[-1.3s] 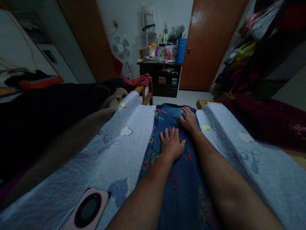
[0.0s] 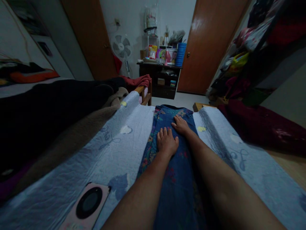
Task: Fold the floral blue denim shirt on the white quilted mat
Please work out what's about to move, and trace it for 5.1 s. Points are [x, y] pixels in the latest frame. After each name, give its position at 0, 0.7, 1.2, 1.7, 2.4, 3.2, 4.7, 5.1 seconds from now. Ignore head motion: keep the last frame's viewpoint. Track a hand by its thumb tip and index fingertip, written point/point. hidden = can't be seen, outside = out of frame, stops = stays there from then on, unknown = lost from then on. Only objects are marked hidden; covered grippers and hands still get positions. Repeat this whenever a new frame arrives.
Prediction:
floral blue denim shirt: [175, 161] [175, 160] [172, 160] [169, 158] [171, 160] [174, 156] [184, 185] [183, 182]
left hand: [176, 137]/[169, 129] [172, 135]/[171, 129] [172, 128]/[170, 122] [170, 120]/[166, 113] [169, 135]/[168, 128] [166, 179]/[169, 163] outside outside
right hand: [172, 124]/[173, 117] [176, 132]/[176, 126] [177, 133]/[176, 127] [177, 133]/[176, 127] [177, 133]/[177, 126] [170, 176]/[172, 157] outside outside

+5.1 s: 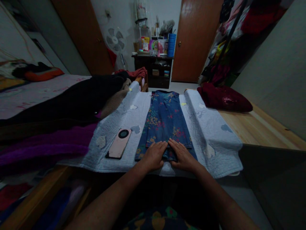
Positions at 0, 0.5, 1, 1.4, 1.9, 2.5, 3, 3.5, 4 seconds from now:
left hand: [162, 161]/[168, 144] [163, 157]/[168, 145] [165, 161]/[168, 144] [164, 155]/[166, 144] [162, 153]/[166, 147] [162, 157]/[168, 154] [165, 160]/[169, 157] [169, 162]/[171, 155] [167, 157]/[172, 153]
right hand: [173, 162]/[168, 142] [174, 162]/[168, 142] [175, 157]/[168, 141] [173, 151]/[168, 142] [174, 157]/[168, 142] [179, 155]/[176, 153] [182, 158]/[178, 155] [176, 154]/[175, 156] [177, 154]/[174, 155]

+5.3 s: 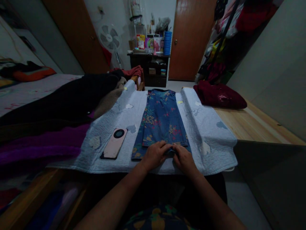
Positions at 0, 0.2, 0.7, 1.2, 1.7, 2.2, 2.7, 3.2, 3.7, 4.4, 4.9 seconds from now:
right hand: [177, 155]/[171, 148] [175, 154]/[171, 151] [173, 153]/[170, 149] [179, 155]/[173, 153] [180, 157]/[172, 153] [178, 153]/[172, 152] [179, 154]/[175, 152] stops

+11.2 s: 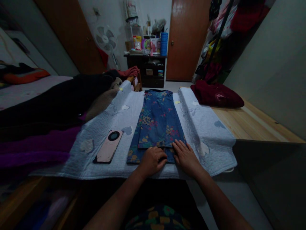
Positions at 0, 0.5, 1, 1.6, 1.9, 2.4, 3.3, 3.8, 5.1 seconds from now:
left hand: [167, 161]/[167, 159] [162, 147]/[162, 137] [162, 149]/[163, 137] [157, 135]/[156, 129] [156, 134]/[153, 125] [155, 131]/[154, 125] [160, 146]/[160, 135] [160, 146]/[162, 136] [164, 156]/[169, 149]
right hand: [175, 154]/[171, 144] [167, 146]/[165, 138] [169, 137]/[165, 137] [163, 140]/[161, 133] [163, 140]/[161, 133] [163, 140]/[161, 133] [163, 140]/[161, 133] [162, 146]/[163, 136] [171, 147]/[172, 137]

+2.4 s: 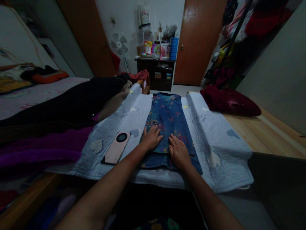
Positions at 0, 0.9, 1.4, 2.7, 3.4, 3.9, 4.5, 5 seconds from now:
left hand: [162, 136]/[161, 130] [167, 152]/[168, 141] [167, 152]/[169, 142] [171, 164]/[177, 156] [163, 169]/[169, 158] [163, 166]/[166, 161] [163, 162]/[166, 163] [166, 171]/[168, 157]
right hand: [170, 146]/[168, 138] [170, 146]/[168, 138] [169, 152]/[170, 141] [179, 154]/[180, 144] [173, 170]/[171, 161] [172, 165]/[170, 163] [178, 162]/[173, 163] [173, 169]/[171, 159]

